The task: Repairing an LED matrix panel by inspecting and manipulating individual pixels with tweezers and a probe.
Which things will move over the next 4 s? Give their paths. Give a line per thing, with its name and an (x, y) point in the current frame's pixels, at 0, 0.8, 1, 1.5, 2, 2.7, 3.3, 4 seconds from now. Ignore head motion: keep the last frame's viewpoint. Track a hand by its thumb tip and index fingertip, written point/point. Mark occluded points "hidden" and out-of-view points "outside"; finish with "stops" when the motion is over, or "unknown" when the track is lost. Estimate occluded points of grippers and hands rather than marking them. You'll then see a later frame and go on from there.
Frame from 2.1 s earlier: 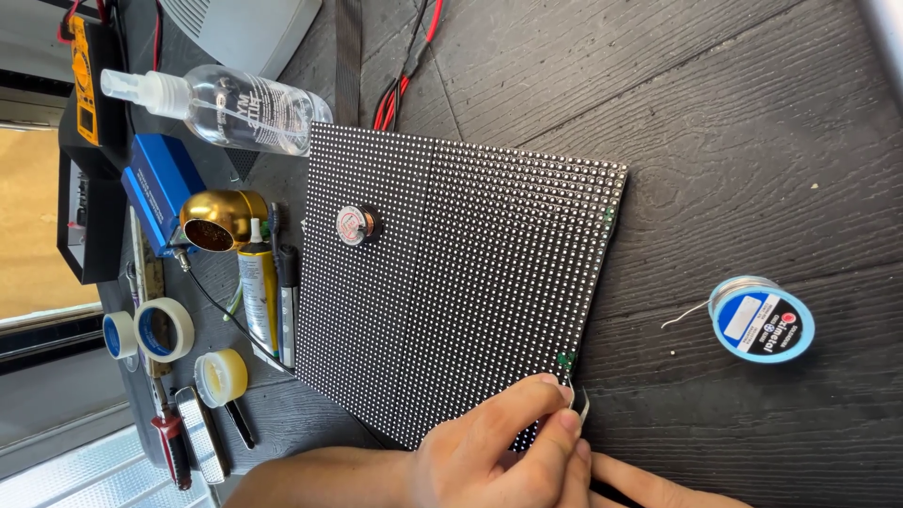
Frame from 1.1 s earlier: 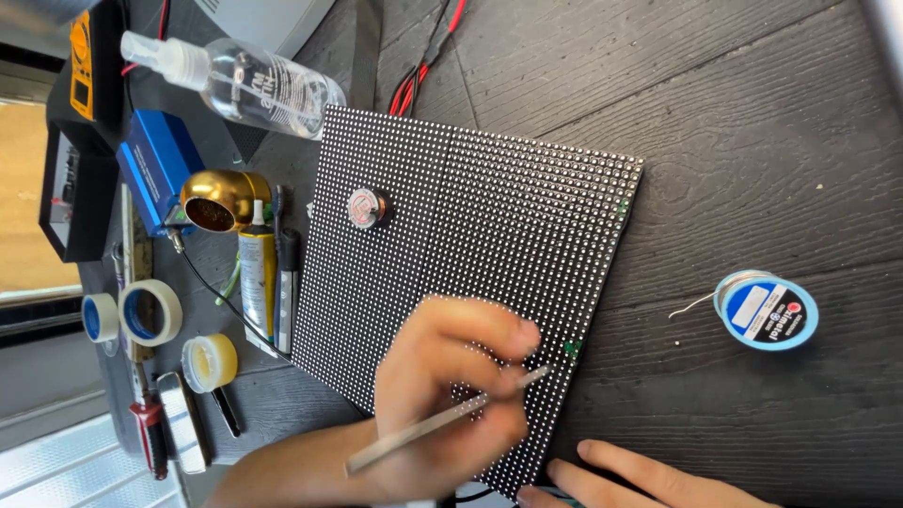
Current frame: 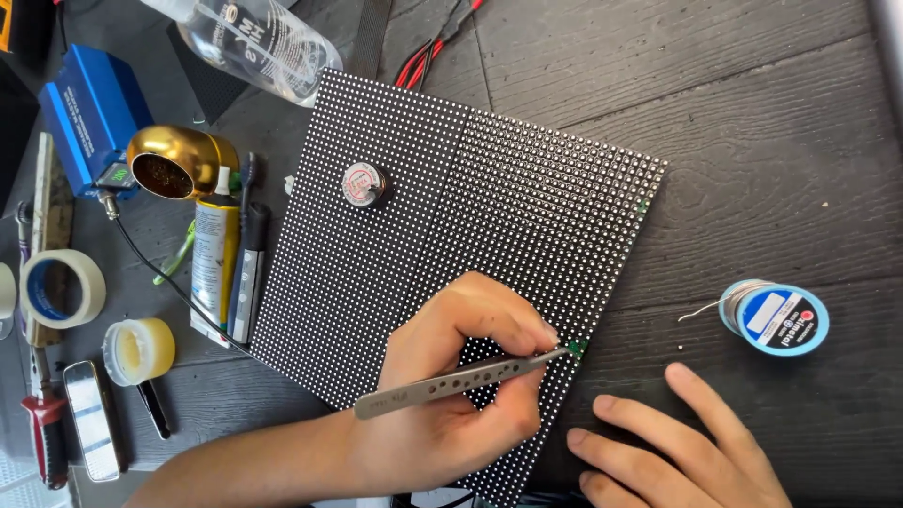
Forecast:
metal tweezers: (460, 381) (617, 298) (611, 306) (507, 424) (448, 395) (404, 400) (431, 393) (470, 303)
blue and yellow soldering iron: hidden hidden hidden hidden hidden outside outside (703, 494)
left hand: (541, 366)/(521, 348) (526, 377)/(590, 338) (541, 398)/(606, 379) outside/(450, 386) (427, 507)/(412, 328) (487, 472)/(482, 458) (514, 473)/(510, 453) (510, 337)/(522, 312)
right hand: (597, 474)/(583, 478) outside/(608, 507) outside unknown

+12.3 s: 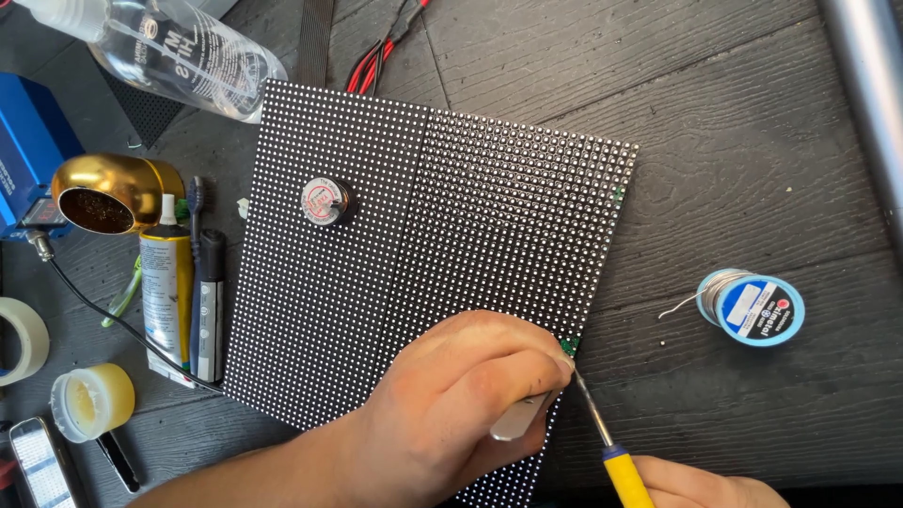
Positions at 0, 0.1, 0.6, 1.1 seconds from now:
right hand: (635, 494)/(582, 495) (633, 493)/(584, 488) (636, 488)/(588, 476) (633, 483)/(580, 477)

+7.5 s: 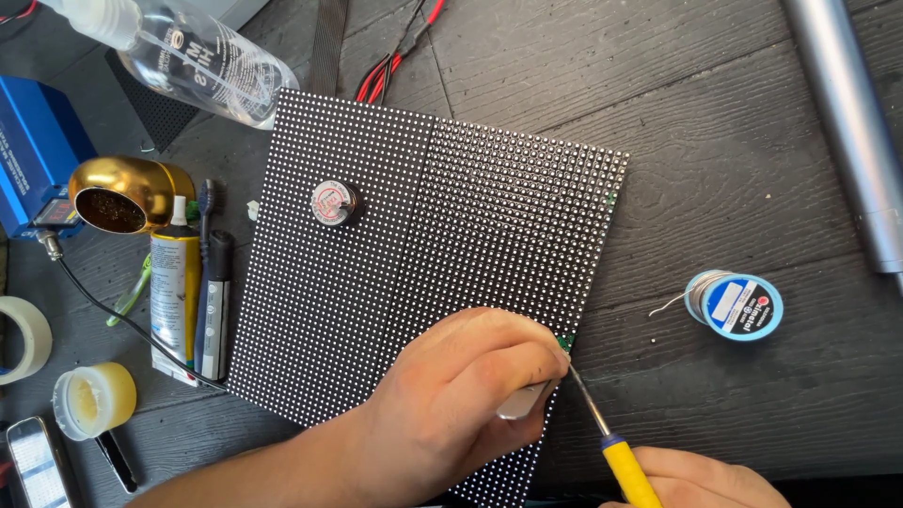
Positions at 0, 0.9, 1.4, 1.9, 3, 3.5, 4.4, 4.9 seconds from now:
blue and yellow soldering iron: (638, 488) (646, 488) (645, 487) (645, 486) (645, 488) (649, 486) (680, 480) (671, 479)
right hand: outside/(610, 485) outside/(606, 507) outside/(609, 502) outside/(607, 504) outside outside outside (634, 507)/outside

